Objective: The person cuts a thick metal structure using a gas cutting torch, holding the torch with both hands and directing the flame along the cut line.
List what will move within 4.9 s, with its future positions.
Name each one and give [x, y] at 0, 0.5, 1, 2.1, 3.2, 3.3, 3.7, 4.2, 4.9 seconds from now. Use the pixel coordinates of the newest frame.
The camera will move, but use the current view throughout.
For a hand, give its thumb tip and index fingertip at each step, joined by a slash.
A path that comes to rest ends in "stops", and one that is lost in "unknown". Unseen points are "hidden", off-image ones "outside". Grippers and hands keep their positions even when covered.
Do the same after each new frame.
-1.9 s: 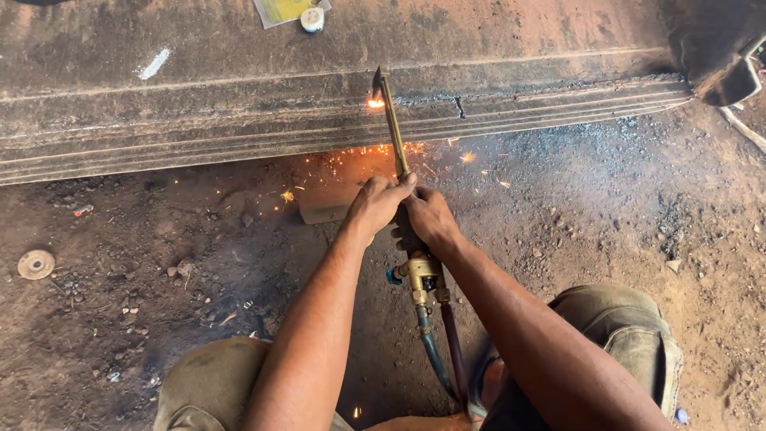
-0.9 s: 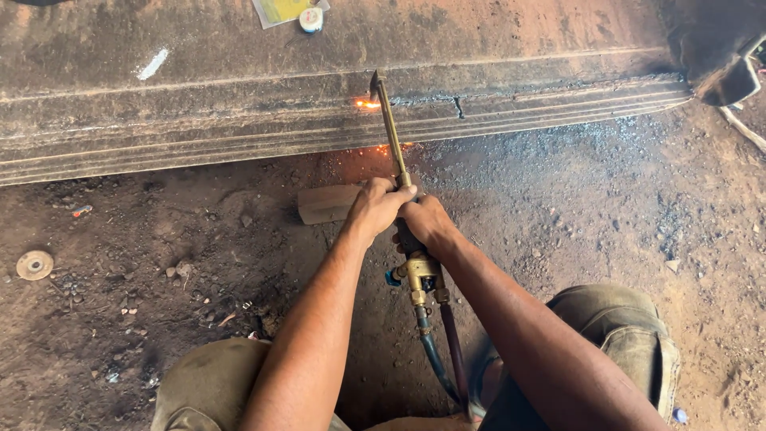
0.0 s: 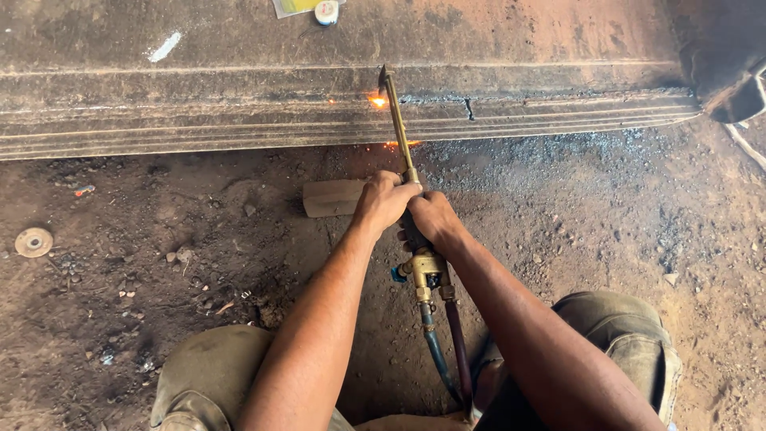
brass gas cutting torch: [413, 187] [414, 187] [414, 188] [414, 187] [441, 209] [447, 221] [487, 198] [566, 215] [563, 224]
left hand: [418, 187]/[408, 196] [416, 186]/[406, 198] [415, 186]/[405, 200] [418, 187]/[407, 201] [364, 187]/[367, 182] [360, 199]/[363, 197] [419, 279]/[434, 278] [469, 307]/[485, 306] [454, 274]/[458, 296]
right hand: [413, 203]/[407, 214] [412, 202]/[408, 213] [413, 204]/[408, 215] [415, 201]/[410, 216] [441, 217]/[412, 210] [445, 223]/[425, 224] [478, 202]/[472, 196] [559, 235]/[536, 217] [551, 235]/[526, 225]

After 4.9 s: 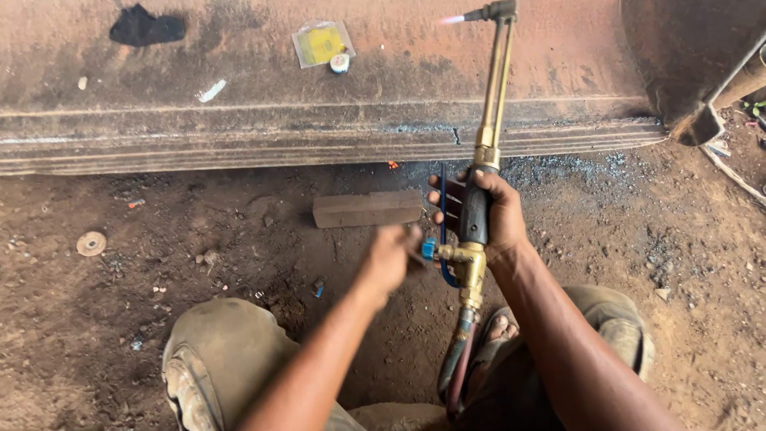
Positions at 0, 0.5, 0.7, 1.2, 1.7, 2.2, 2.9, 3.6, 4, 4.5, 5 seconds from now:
brass gas cutting torch: [485, 169] [424, 186] [420, 186] [425, 192] [417, 196] stops
left hand: [418, 227]/[424, 249] [425, 184]/[426, 202] [425, 183]/[417, 183] [428, 191]/[425, 202] [422, 183]/[417, 216] stops
right hand: [474, 175]/[461, 175] [431, 179]/[411, 200] [426, 177]/[407, 196] [431, 181]/[411, 203] [427, 188]/[408, 213] [429, 192]/[411, 218] [428, 196]/[411, 220] stops

